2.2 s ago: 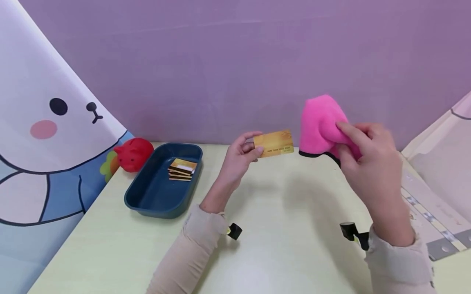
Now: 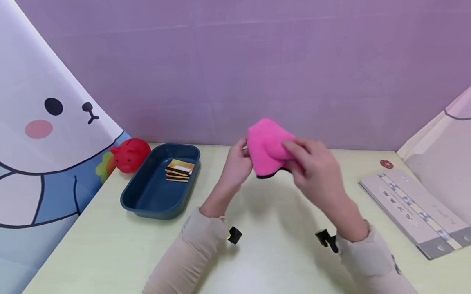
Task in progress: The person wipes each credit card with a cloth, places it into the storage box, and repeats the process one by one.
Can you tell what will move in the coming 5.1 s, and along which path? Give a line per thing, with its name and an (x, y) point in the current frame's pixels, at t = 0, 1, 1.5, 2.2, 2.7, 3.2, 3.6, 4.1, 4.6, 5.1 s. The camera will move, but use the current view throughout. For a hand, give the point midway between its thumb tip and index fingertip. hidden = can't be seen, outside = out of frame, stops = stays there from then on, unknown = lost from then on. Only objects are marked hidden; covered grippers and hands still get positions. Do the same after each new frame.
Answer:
pink cloth with black trim: (269, 148) (308, 133) (314, 125) (271, 146) (282, 143) (308, 133) (300, 131) (270, 148) (281, 145) hidden
gold credit card: hidden (264, 136) (261, 138) (261, 145) (261, 150) (267, 144) (265, 143) (263, 147) (261, 151) hidden
right hand: (286, 150) (324, 136) (331, 130) (285, 151) (294, 150) (321, 137) (314, 137) (279, 155) (293, 151) unknown

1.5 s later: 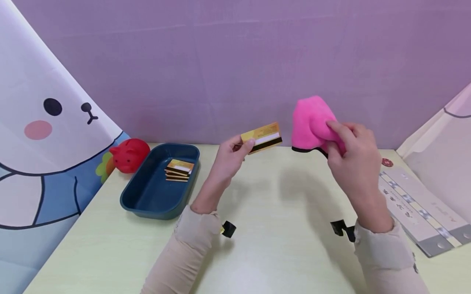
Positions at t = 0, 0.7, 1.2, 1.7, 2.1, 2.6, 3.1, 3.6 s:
pink cloth with black trim: (313, 125) (271, 146) (282, 143) (308, 133) (300, 131) (270, 148) (281, 145) hidden
gold credit card: (261, 138) (261, 145) (261, 150) (266, 144) (264, 143) (262, 147) (260, 151) hidden
right hand: (329, 130) (285, 150) (293, 149) (320, 137) (313, 137) (279, 155) (293, 151) unknown

